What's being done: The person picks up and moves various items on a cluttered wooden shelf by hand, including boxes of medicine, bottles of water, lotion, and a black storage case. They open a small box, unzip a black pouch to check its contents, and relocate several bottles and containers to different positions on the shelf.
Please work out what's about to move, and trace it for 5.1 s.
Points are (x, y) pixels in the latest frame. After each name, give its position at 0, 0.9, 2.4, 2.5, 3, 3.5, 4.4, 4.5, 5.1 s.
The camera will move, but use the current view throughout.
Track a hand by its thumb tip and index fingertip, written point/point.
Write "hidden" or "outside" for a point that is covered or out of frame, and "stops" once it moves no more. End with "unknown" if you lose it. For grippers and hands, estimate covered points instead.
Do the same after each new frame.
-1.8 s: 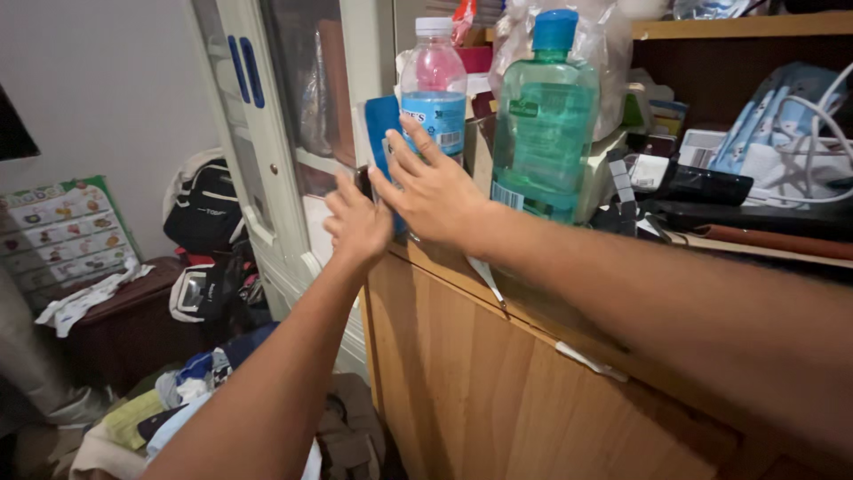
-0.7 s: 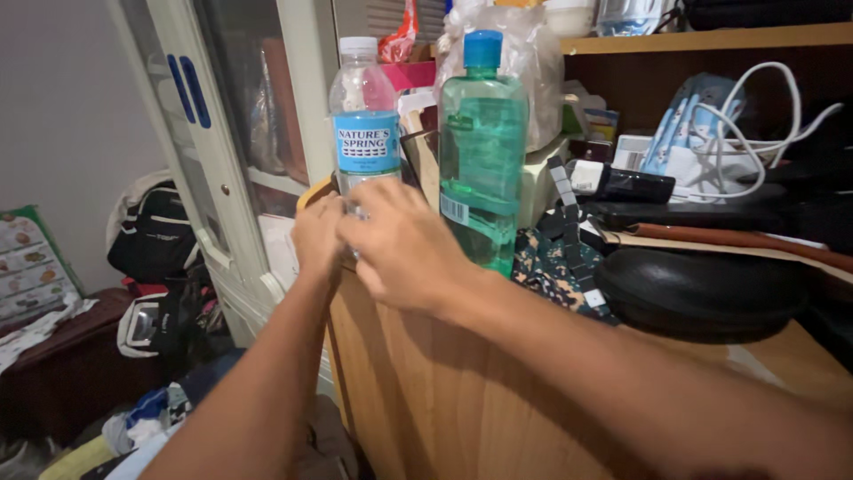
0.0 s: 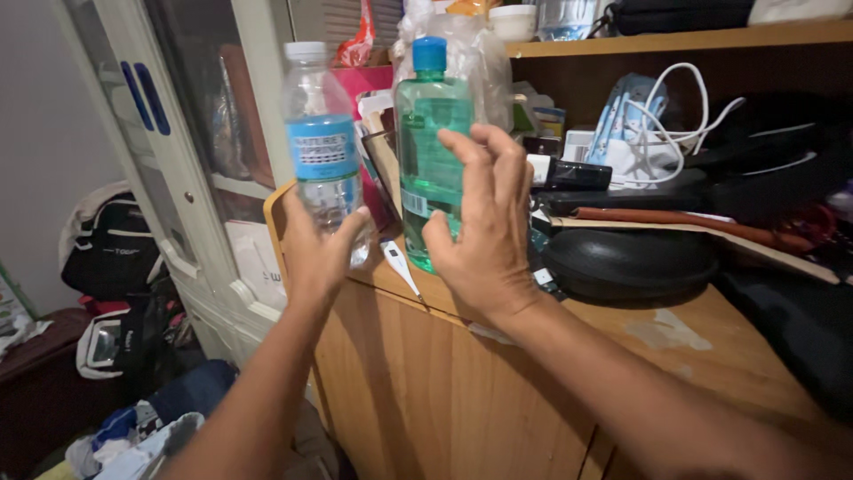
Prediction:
clear water bottle with blue label: (324, 157) (714, 108) hidden hidden hidden hidden outside outside outside
left hand: (363, 211)/(313, 182) (692, 206)/(627, 167) outside outside outside outside outside outside outside
right hand: (443, 215)/(452, 133) (656, 178)/(644, 123) outside outside outside outside outside outside outside

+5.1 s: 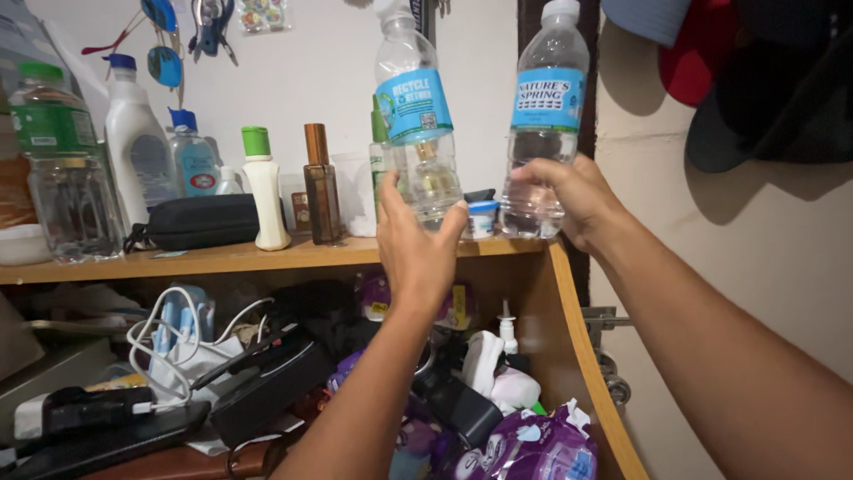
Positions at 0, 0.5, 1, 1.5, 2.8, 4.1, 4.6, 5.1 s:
clear water bottle with blue label: (546, 123) (508, 139) (488, 208) stops
clear water bottle with blue recycle label: (417, 117) (425, 124) (416, 128) (419, 124) (461, 128) (413, 220) stops
small jar with blue lid: (481, 219) (481, 219) (478, 216) (482, 206) (471, 235) outside outside outside
left hand: (460, 205)/(389, 171) (466, 214)/(395, 175) (461, 216)/(387, 178) (463, 217)/(388, 176) (455, 186)/(449, 189) (45, 474)/(80, 464) (45, 444)/(75, 434) (135, 372)/(155, 364)
right hand: (519, 174)/(518, 167) (494, 176)/(490, 174) (464, 219)/(494, 201) (472, 212)/(507, 203) (478, 224)/(513, 216) outside outside/(207, 479) outside/(272, 430)

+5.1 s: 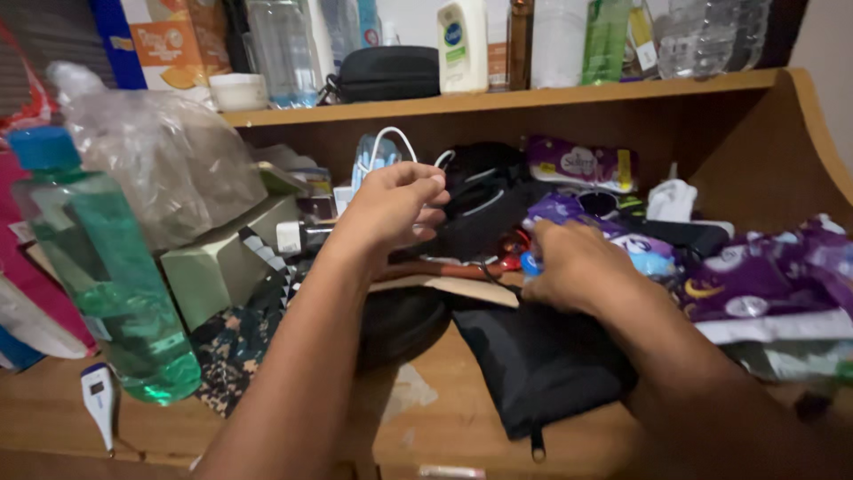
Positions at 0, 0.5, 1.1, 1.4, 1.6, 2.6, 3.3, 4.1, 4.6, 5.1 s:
round white cream jar: (239, 92) (239, 92) (255, 68) (254, 74) (257, 69) (259, 74) (264, 75) (357, 22) (391, 57) (396, 58)
clear bottle with green label and cap: (284, 43) (284, 43) (284, 43) (284, 43) (284, 43) (284, 43) (284, 43) outside (284, 10) outside
left hand: (438, 182)/(443, 181) (335, 113)/(334, 103) (262, 70)/(220, 51) (263, 72)/(219, 60) (267, 69)/(225, 58) (271, 89)/(234, 60) (278, 96)/(242, 61) (367, 63)/outside (325, 65)/(267, 51) (326, 49)/(277, 29)
right hand: (521, 289)/(541, 248) (413, 151)/(422, 129) (355, 94)/(354, 64) (340, 76)/(346, 50) (327, 72)/(333, 45) (310, 71)/(322, 36) (315, 77)/(327, 42) (338, 23)/(358, 4) (375, 67)/(402, 42) (383, 75)/(400, 30)

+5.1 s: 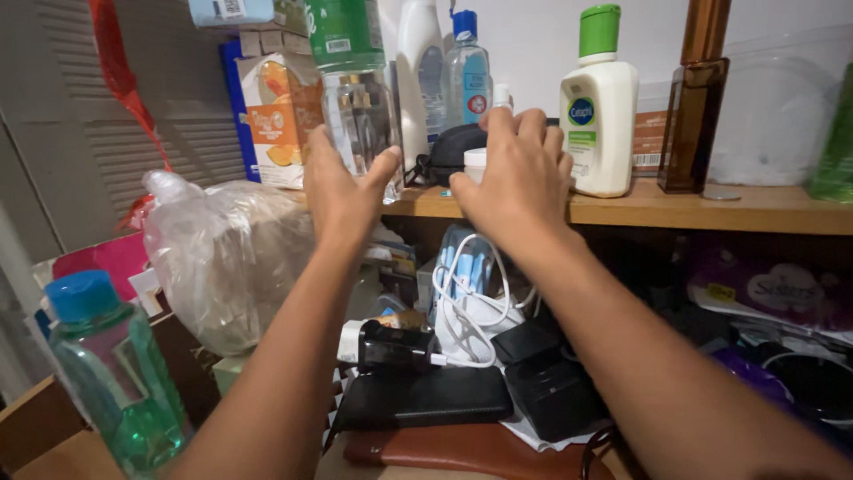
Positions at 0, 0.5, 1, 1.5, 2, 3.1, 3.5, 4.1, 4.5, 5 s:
round white cream jar: (477, 168) (505, 177) stops
clear bottle with green label and cap: (355, 83) (325, 106) (264, 185) outside outside (48, 385) stops
tall white and pale blue carton: hidden (366, 137) (366, 137) (366, 137) (366, 137) (366, 137) (366, 137) (383, 115) stops
left hand: (393, 150)/(339, 129) (375, 205)/(333, 180) (330, 316)/(276, 261) outside (78, 471)/outside (83, 75)/(60, 68) (365, 139)/(332, 118) (394, 150)/(358, 110) (389, 150)/(349, 112) (395, 158)/(359, 132)
right hand: (460, 182)/(488, 125) (369, 159)/(381, 120) (290, 270)/(308, 181) (184, 316)/(178, 237) (137, 361)/(131, 294) (344, 226)/(326, 218) (408, 186)/(395, 178) (422, 194)/(414, 193) (422, 205)/(412, 204) (418, 220)/(405, 213)

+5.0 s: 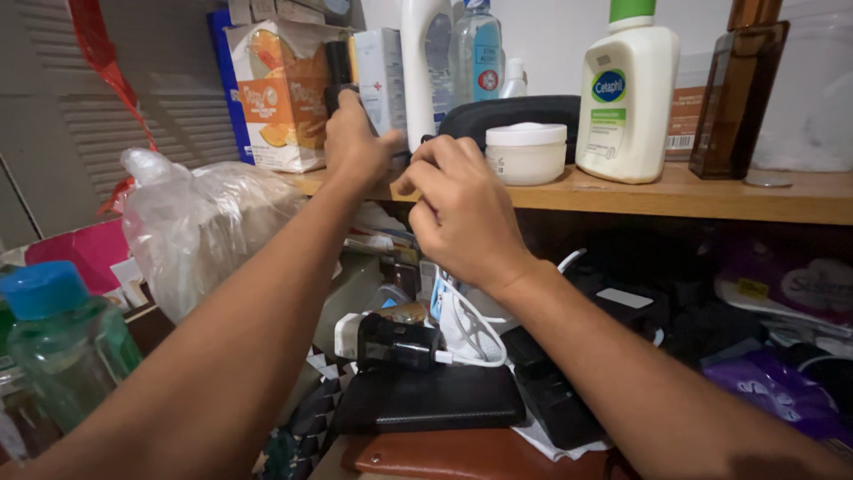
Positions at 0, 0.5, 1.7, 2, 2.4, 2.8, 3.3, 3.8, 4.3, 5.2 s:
tall white and pale blue carton: (381, 83) (370, 71) (387, 80) (391, 82) (387, 100) (312, 159) stops
small white box with open flap: hidden hidden (364, 59) (364, 59) (364, 59) (364, 59) (364, 59) (361, 38) (363, 36) (359, 47)
left hand: (396, 135)/(357, 106) (385, 117)/(349, 94) (406, 105)/(368, 52) (400, 96)/(378, 40) (397, 85)/(371, 36) (370, 76)/(325, 38) (354, 112)/(288, 76) (383, 69)/(377, 54) (390, 84)/(391, 72) (371, 80)/(363, 53)
right hand: (422, 202)/(408, 193) (417, 204)/(412, 198) (414, 204)/(412, 199) (414, 202)/(410, 197) (413, 201)/(409, 197) (412, 200)/(409, 195) (405, 182)/(402, 175) (393, 172)/(395, 166) (398, 164)/(398, 160) (395, 148)/(400, 142)

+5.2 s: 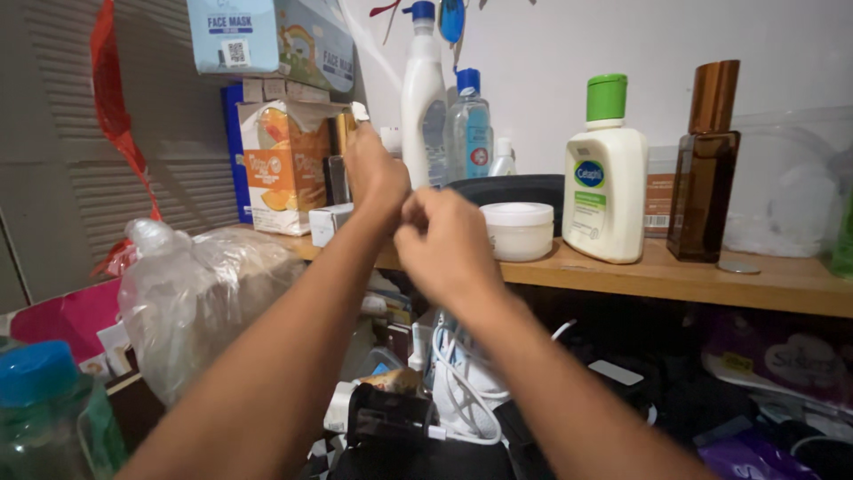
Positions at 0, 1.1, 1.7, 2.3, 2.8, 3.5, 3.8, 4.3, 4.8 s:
small white box with open flap: (377, 136) (348, 165) (352, 168) (345, 133) (369, 140) (371, 145) (371, 145) (371, 145) hidden
tall white lotion bottle with blue pump: (425, 113) (425, 113) (425, 113) (425, 113) (425, 113) (425, 113) (427, 138) (398, 150) (378, 161)
left hand: (385, 159)/(379, 136) (359, 175)/(353, 156) (362, 183)/(349, 156) (377, 136)/(387, 136) (393, 132)/(385, 139) (408, 185)/(405, 175) (414, 173)/(422, 159) (409, 178)/(389, 165) (392, 181)/(362, 165)
right hand: (407, 228)/(411, 222) (379, 186)/(387, 164) (384, 217)/(387, 190) (369, 176)/(360, 160) (385, 206)/(371, 186) (397, 212)/(388, 221) (407, 210)/(400, 216) (405, 223)/(400, 240) (404, 229)/(395, 238)

